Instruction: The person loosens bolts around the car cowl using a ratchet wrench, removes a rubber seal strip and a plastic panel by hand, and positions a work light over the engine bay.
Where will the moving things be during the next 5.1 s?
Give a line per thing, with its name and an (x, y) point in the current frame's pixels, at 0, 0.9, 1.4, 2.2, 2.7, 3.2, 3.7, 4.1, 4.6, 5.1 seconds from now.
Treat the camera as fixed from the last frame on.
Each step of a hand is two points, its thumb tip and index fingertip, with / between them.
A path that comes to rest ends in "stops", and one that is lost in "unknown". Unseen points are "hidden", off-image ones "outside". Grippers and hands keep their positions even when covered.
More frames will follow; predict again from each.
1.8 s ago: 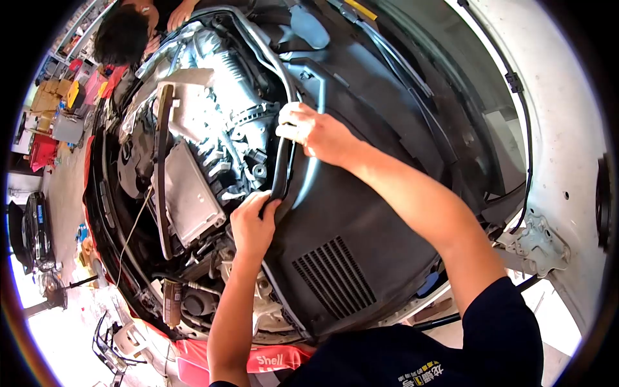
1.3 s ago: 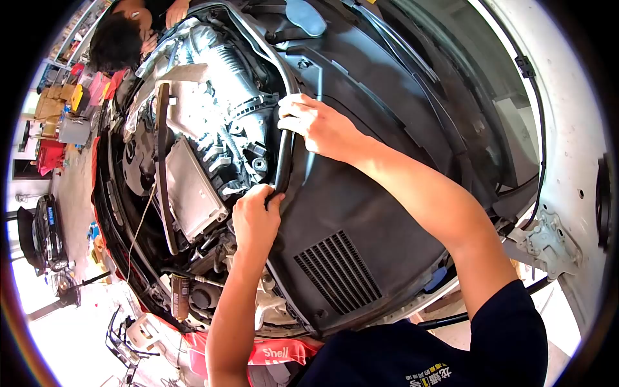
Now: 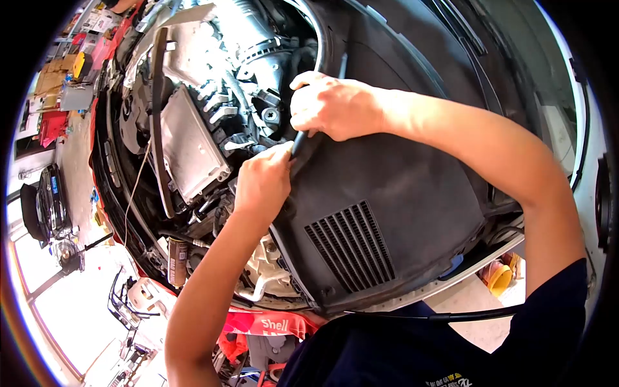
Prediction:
long black rubber seal strip: (324, 48) (323, 27) (316, 21) (307, 13) (301, 14) (299, 12) (304, 17) (300, 21) (303, 19) (289, 13)
left hand: (290, 159)/(290, 153) (328, 84)/(320, 77) (324, 80)/(314, 79) (316, 83)/(312, 77) (313, 79)/(310, 78) (320, 82)/(314, 73) (315, 84)/(312, 76) (316, 82)/(313, 77) (316, 82)/(314, 77) (319, 82)/(313, 68)
right hand: (312, 132)/(307, 129) (313, 32)/(332, 18) (316, 20)/outside (316, 25)/(324, 20) (327, 27)/(329, 22) (287, 4)/outside (294, 3)/outside outside outside (288, 17)/outside

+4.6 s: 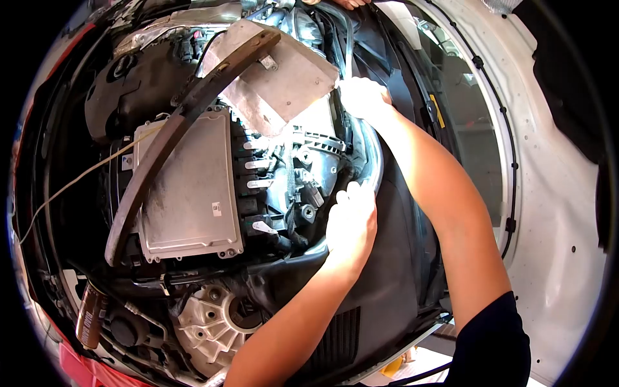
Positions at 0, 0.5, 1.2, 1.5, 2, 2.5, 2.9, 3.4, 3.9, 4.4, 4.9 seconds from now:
long black rubber seal strip: (368, 140) (368, 132) (376, 137) (378, 143) (395, 151) (403, 166) (403, 166) (352, 160) (322, 167) (349, 165) (393, 167)
left hand: (360, 203)/(361, 198) (360, 203)/(361, 189) (353, 220)/(359, 209) (345, 229)/(352, 216) (294, 279)/(290, 259) (282, 291)/(275, 271) (288, 305)/(236, 287) (283, 301)/(249, 285) (287, 303)/(245, 283) (283, 299)/(244, 285) (280, 302)/(256, 277)
right hand: (343, 88)/(348, 94) (355, 128)/(372, 105) (360, 154)/(380, 120) (358, 171)/(383, 133) (367, 164)/(378, 148) (323, 221)/(326, 205) (283, 282)/(279, 269) (273, 279)/(271, 273) (271, 270)/(258, 263) (274, 265)/(267, 254) (321, 245)/(331, 241)

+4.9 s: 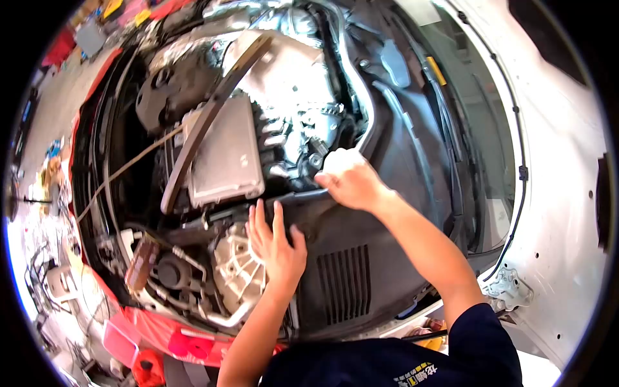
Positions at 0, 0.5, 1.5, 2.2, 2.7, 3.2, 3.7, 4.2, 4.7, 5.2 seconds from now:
long black rubber seal strip: (371, 114) (376, 112) (359, 89) (363, 92) stops
left hand: (290, 230)/(268, 204) (306, 221)/(300, 193) (375, 106)/(364, 85) (379, 120)/(367, 90) (380, 114)/(377, 90) (384, 108)/(380, 84) (382, 116)/(376, 93) (378, 118)/(373, 97) (372, 121)/(374, 95) (389, 112)/(386, 88)
right hand: (318, 179)/(331, 179) (309, 166)/(316, 172) (334, 38)/(345, 40) (335, 46)/(338, 45) (332, 16)/(339, 21) (329, 20)/(337, 24) (331, 17)/(338, 21) (327, 23)/(337, 24) (328, 24)/(335, 27) (331, 27)/(335, 26)

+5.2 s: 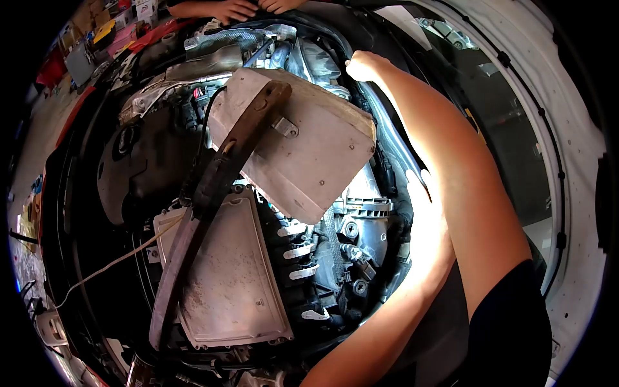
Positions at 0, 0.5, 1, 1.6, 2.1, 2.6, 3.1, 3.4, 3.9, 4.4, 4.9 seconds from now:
long black rubber seal strip: (409, 166) (402, 172) (406, 169) (427, 212) (420, 213) (416, 216) (418, 209) (414, 205) (413, 203) (424, 212) (424, 212)
left hand: (453, 210)/(451, 175) (447, 217)/(445, 181) (434, 216)/(429, 177) (345, 383)/(330, 366) (328, 376)/(302, 358) (339, 377)/(321, 363) (334, 378)/(323, 365) (337, 380)/(327, 367) (341, 380)/(322, 369) (332, 380)/(326, 353) (407, 339)/(404, 312)
right hand: (353, 68)/(356, 67) (347, 52)/(349, 52) (375, 103)/(380, 83) (375, 363)/(374, 347) (339, 369)/(330, 362) (345, 379)/(335, 376) (344, 348)/(343, 330) (342, 344)/(339, 331) (344, 347)/(339, 332) (385, 348)/(390, 322) (418, 348)/(431, 321)

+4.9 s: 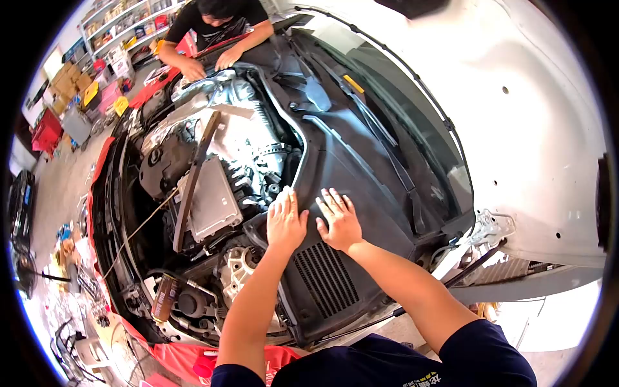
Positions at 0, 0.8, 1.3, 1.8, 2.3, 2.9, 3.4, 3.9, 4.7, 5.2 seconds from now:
left hand: (306, 212)/(290, 189) (302, 211)/(293, 190) (301, 212)/(294, 189) (299, 212)/(294, 190) (331, 323)/(314, 303) (302, 369)/(307, 347) (266, 365)/(253, 356) (286, 354)/(274, 345) (387, 254)/(390, 230) (390, 252)/(394, 232)
right hand: (319, 220)/(320, 199) (317, 205)/(324, 184) (320, 176)/(320, 156) (349, 207)/(370, 190) (330, 240)/(351, 226) (333, 386)/(328, 368) (409, 302)/(417, 283) (404, 264)/(412, 253) (402, 246)/(404, 260) (401, 249)/(406, 262)

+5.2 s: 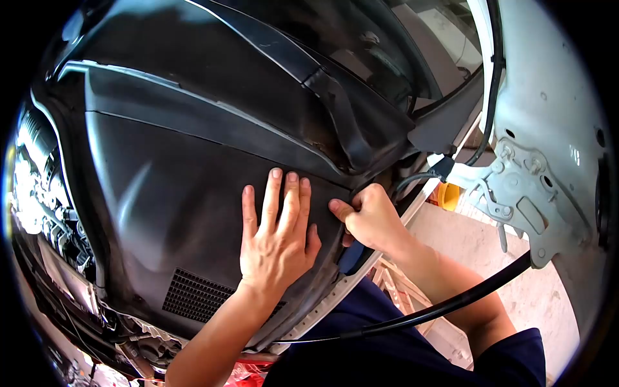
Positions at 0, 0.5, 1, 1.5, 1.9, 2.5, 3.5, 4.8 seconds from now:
left hand: (307, 229)/(302, 183) (306, 225)/(302, 181) (309, 219)/(304, 180) (308, 262)/(296, 236) (305, 309)/(281, 294) (302, 303)/(282, 292) (309, 316)/(273, 292) (268, 352)/(259, 354)
right hand: (331, 203)/(347, 229) (332, 202)/(351, 232) (331, 203)/(349, 225) (354, 249)/(350, 238) (378, 285)/(376, 267) (333, 268)/(342, 232) (353, 213)/(350, 204) (345, 284)/(350, 274)

